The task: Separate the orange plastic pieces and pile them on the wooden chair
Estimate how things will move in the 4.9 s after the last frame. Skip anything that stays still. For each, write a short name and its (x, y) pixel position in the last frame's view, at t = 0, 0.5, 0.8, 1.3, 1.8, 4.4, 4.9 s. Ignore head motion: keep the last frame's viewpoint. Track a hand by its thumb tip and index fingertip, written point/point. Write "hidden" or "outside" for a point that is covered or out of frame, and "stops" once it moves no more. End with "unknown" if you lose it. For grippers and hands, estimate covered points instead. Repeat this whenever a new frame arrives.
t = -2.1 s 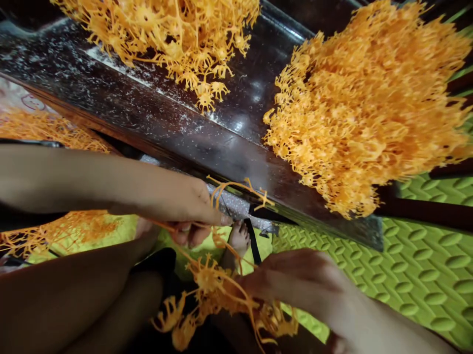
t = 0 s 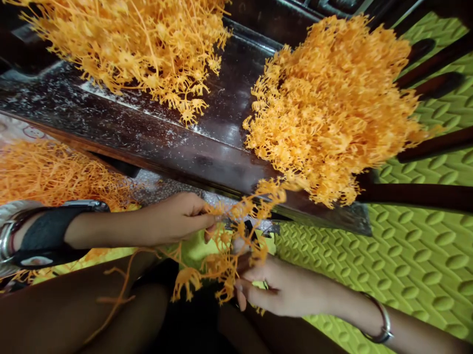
orange plastic branching sprig: (225, 246) (241, 265) (236, 227) (234, 231) (231, 222) (210, 251) hidden
left hand: (224, 222)/(199, 236) (230, 232)/(196, 243) (221, 206)/(195, 224) (235, 188)/(239, 199) (225, 179)/(230, 192) (192, 229)/(198, 226) unknown
right hand: (238, 285)/(243, 314) (244, 268)/(232, 223) (236, 245)/(234, 249) (248, 241)/(241, 243) unknown

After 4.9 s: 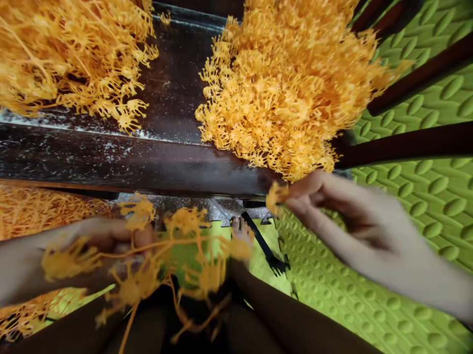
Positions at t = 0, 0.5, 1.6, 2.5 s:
orange plastic branching sprig: hidden hidden (214, 195) (197, 219)
small orange plastic floret: (276, 198) (370, 26) hidden hidden
right hand: (292, 202)/(297, 215) (364, 15)/(327, 82) (209, 223)/(232, 236) (245, 191)/(248, 132)

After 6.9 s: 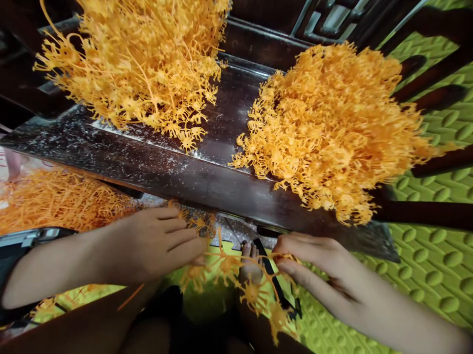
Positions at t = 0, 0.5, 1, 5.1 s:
orange plastic branching sprig: (231, 264) (232, 296) (191, 264) (221, 328)
right hand: (279, 258)/(293, 283) (283, 276)/(317, 293) (276, 267)/(254, 269) outside

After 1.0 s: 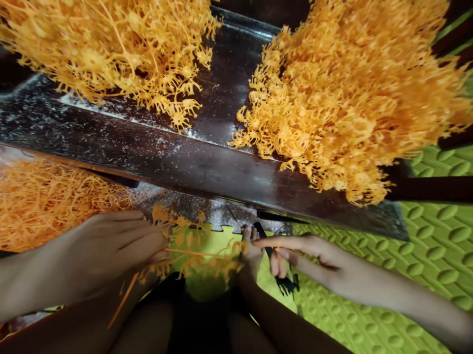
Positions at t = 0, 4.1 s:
orange plastic branching sprig: (192, 254) (228, 318)
left hand: (152, 244)/(144, 256) (195, 318)/(192, 306)
right hand: (283, 253)/(259, 255) outside

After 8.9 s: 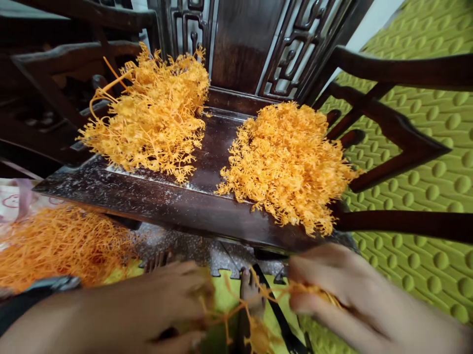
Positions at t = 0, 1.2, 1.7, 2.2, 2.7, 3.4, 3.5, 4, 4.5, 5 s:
orange plastic branching sprig: (244, 307) (239, 229) (245, 249) hidden hidden (263, 253) (260, 254) (261, 247) hidden hidden
left hand: (200, 339)/(212, 340) (278, 195)/(263, 235) (335, 187)/(245, 231) unknown
right hand: (287, 293)/(317, 315) (274, 191)/(269, 208) (333, 133)/(336, 211) unknown

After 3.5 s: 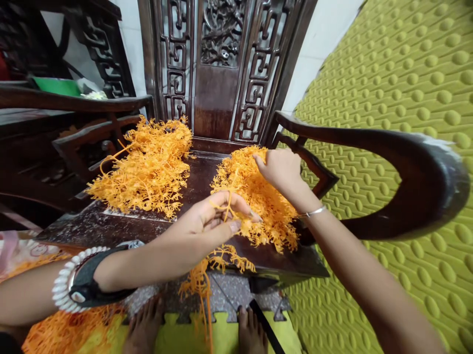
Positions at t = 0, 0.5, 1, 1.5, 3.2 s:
orange plastic branching sprig: (214, 254) (207, 244) (202, 258) (217, 252) (274, 342)
small orange plastic floret: hidden hidden (246, 218) (255, 176) hidden
left hand: (246, 220)/(248, 217) (237, 207)/(249, 198) (228, 184)/(220, 222) (223, 152)/(207, 190) (180, 304)/(178, 339)
right hand: (256, 155)/(268, 163) (263, 170)/(240, 196) (246, 221)/(244, 236) (247, 172)/(270, 195) (240, 311)/(226, 302)

